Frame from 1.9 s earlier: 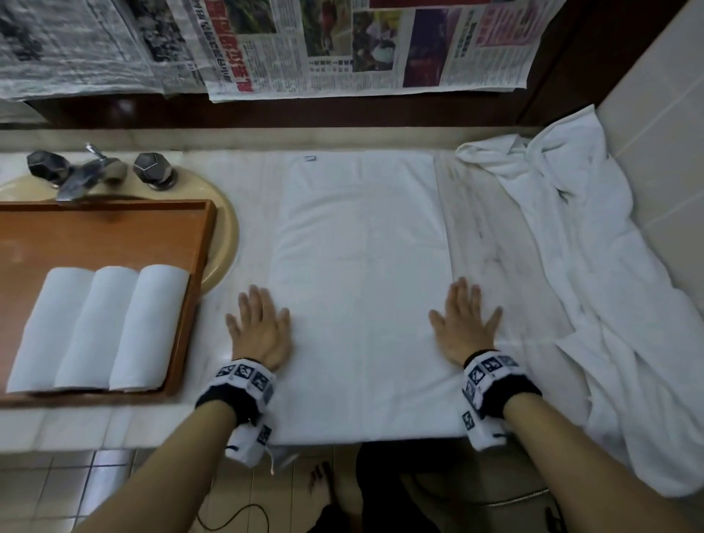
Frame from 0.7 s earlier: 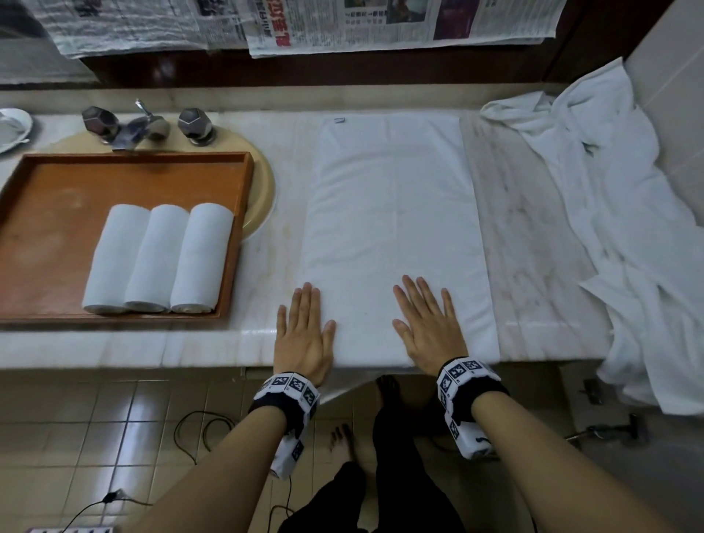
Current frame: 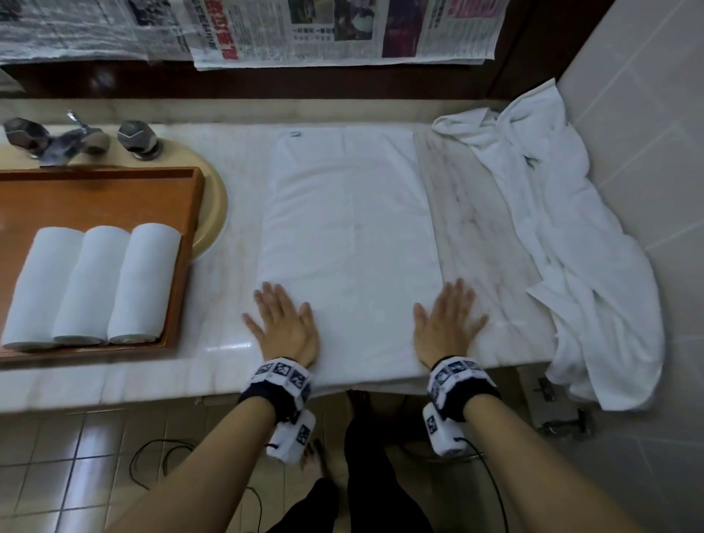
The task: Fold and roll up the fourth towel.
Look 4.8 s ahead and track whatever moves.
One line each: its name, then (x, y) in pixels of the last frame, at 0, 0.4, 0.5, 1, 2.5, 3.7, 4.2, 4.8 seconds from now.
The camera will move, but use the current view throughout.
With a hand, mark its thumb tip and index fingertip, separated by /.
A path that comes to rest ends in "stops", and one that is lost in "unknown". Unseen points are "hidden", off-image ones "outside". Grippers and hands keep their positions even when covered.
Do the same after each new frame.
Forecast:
white hand towel: (352, 259) (351, 258) (353, 255) (357, 247) (350, 228) (349, 234) (353, 253) (351, 258)
left hand: (303, 306)/(280, 285) (301, 268)/(274, 255) (358, 258)/(344, 238) (344, 216)/(334, 201) (307, 154)/(291, 148) (300, 152)/(291, 131) (311, 240)/(302, 218) (290, 285)/(277, 264)
right hand: (421, 306)/(446, 284) (405, 276)/(427, 252) (364, 274)/(367, 244) (375, 227)/(379, 205) (382, 168)/(396, 148) (382, 153)/(391, 136) (391, 247)/(397, 223) (398, 292)/(412, 265)

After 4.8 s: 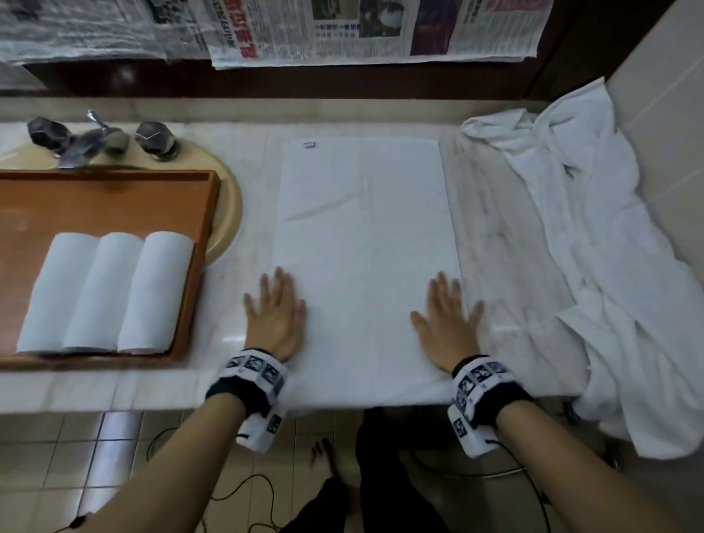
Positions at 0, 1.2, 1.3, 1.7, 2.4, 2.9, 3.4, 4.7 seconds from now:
white hand towel: (367, 273) (367, 264) (367, 261) (365, 261) (366, 249) (341, 247) (324, 251) (324, 251)
left hand: (302, 300)/(290, 276) (342, 215)/(333, 198) (330, 200)/(321, 182) (324, 200)/(308, 174) (378, 168)/(363, 192) (369, 166)/(352, 182) (296, 192)/(280, 208) (281, 195)/(279, 212)
right hand: (416, 311)/(431, 282) (367, 220)/(370, 197) (379, 199)/(380, 178) (425, 156)/(432, 139) (387, 123)/(377, 120) (365, 103)/(362, 110) (303, 119)/(311, 127) (307, 174)/(297, 151)

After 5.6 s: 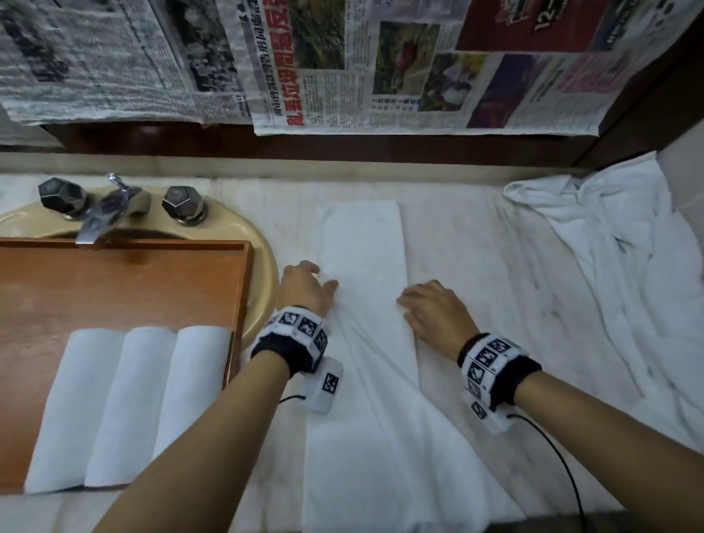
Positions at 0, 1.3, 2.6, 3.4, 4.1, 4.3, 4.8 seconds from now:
white hand towel: (372, 360) (375, 388) (369, 389) (368, 393) (366, 385) (366, 389) (369, 381)
left hand: (336, 277)/(321, 281) (388, 478)/(396, 467) outside/(318, 496) (321, 503)/(311, 516) (316, 500)/(303, 496) (327, 506)/(308, 503) (361, 448)/(332, 406)
right hand: (404, 314)/(394, 299) (412, 440)/(403, 369) (415, 454)/(412, 378) (421, 518)/outside (418, 497)/(428, 473) (372, 499)/(373, 438) (381, 455)/(392, 404)

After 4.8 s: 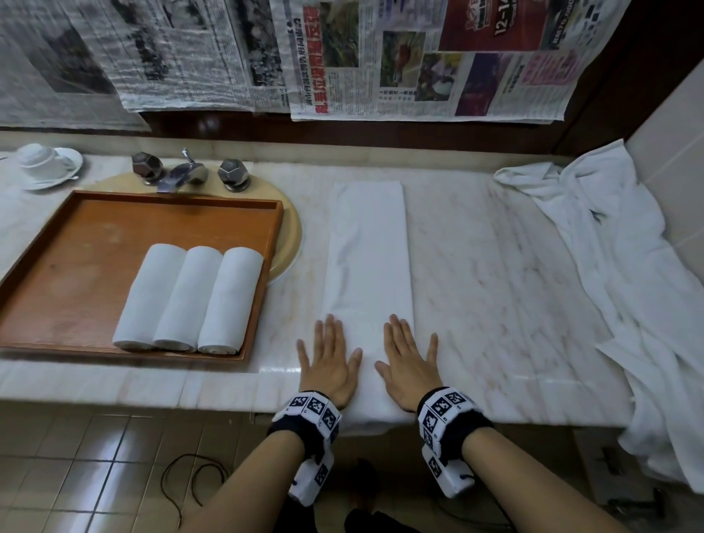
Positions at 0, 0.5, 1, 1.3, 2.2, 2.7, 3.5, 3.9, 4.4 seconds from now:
white hand towel: (370, 303) (371, 303) (366, 288) (365, 275) (379, 259) (377, 281) (381, 296) (380, 297) (379, 269)
left hand: (360, 348)/(339, 320) (353, 294)/(330, 284) (355, 250)/(336, 242) (356, 225)/(339, 215) (362, 198)/(366, 179) (343, 242)/(332, 223) (367, 334)/(361, 305) (361, 336)/(358, 305) (361, 284)/(359, 258)
right hand: (377, 360)/(388, 324) (384, 328)/(394, 294) (373, 289)/(391, 256) (374, 273)/(382, 232) (389, 206)/(396, 187) (414, 256)/(430, 236) (394, 343)/(402, 311) (395, 346)/(404, 313) (393, 294)/(397, 267)

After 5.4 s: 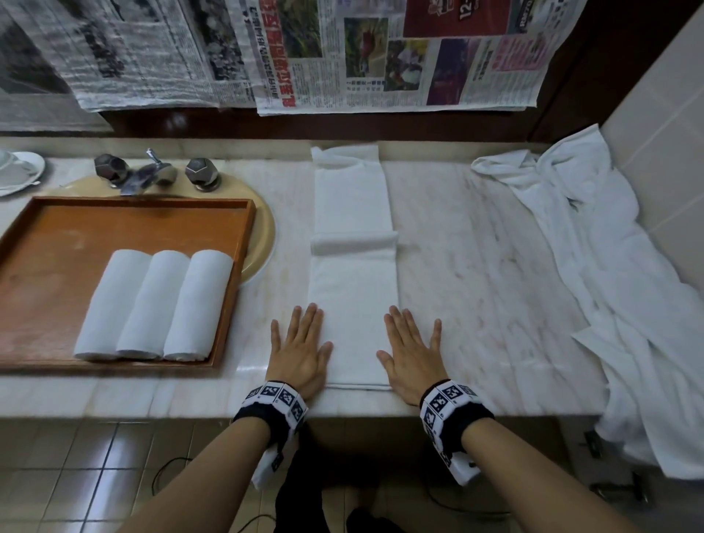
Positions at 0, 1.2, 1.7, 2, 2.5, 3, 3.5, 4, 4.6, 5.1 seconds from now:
white hand towel: (354, 270) (353, 292) (356, 274) stops
left hand: (328, 340)/(319, 313) (332, 290)/(323, 266) (324, 260)/(323, 232) (314, 310)/(307, 283) (334, 344)/(333, 312) (340, 398)/(333, 381) (322, 375)/(323, 369) (318, 369)/(329, 371) (329, 373)/(328, 364) (325, 364)/(324, 359)
right hand: (380, 349)/(389, 318) (364, 322)/(377, 277) (367, 278)/(368, 249) (393, 314)/(407, 285) (381, 349)/(385, 314) (379, 396)/(380, 382) (398, 370)/(397, 368) (400, 367)/(394, 370) (390, 369)/(386, 363) (396, 358)/(396, 359)

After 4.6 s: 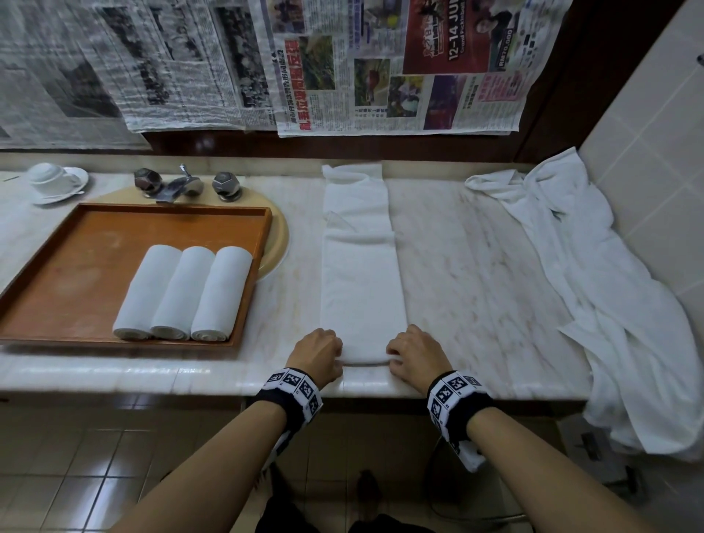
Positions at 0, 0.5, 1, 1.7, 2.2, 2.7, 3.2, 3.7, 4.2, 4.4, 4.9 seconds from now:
left hand: (336, 357)/(335, 350) (333, 348)/(331, 344) (329, 341)/(336, 345) (334, 348)/(334, 339) (332, 340)/(341, 342) (342, 338)/(345, 329) (333, 329)/(343, 329) (351, 340)/(347, 327) (346, 334)/(351, 325) (345, 327)/(348, 323) (343, 354)/(346, 340)
right hand: (391, 353)/(387, 350) (397, 344)/(396, 345) (394, 341)/(390, 346) (393, 347)/(391, 345) (384, 342)/(384, 346) (390, 339)/(381, 335) (389, 328)/(386, 328) (390, 354)/(382, 344) (386, 339)/(378, 331) (383, 331)/(379, 328) (380, 333)/(372, 327)

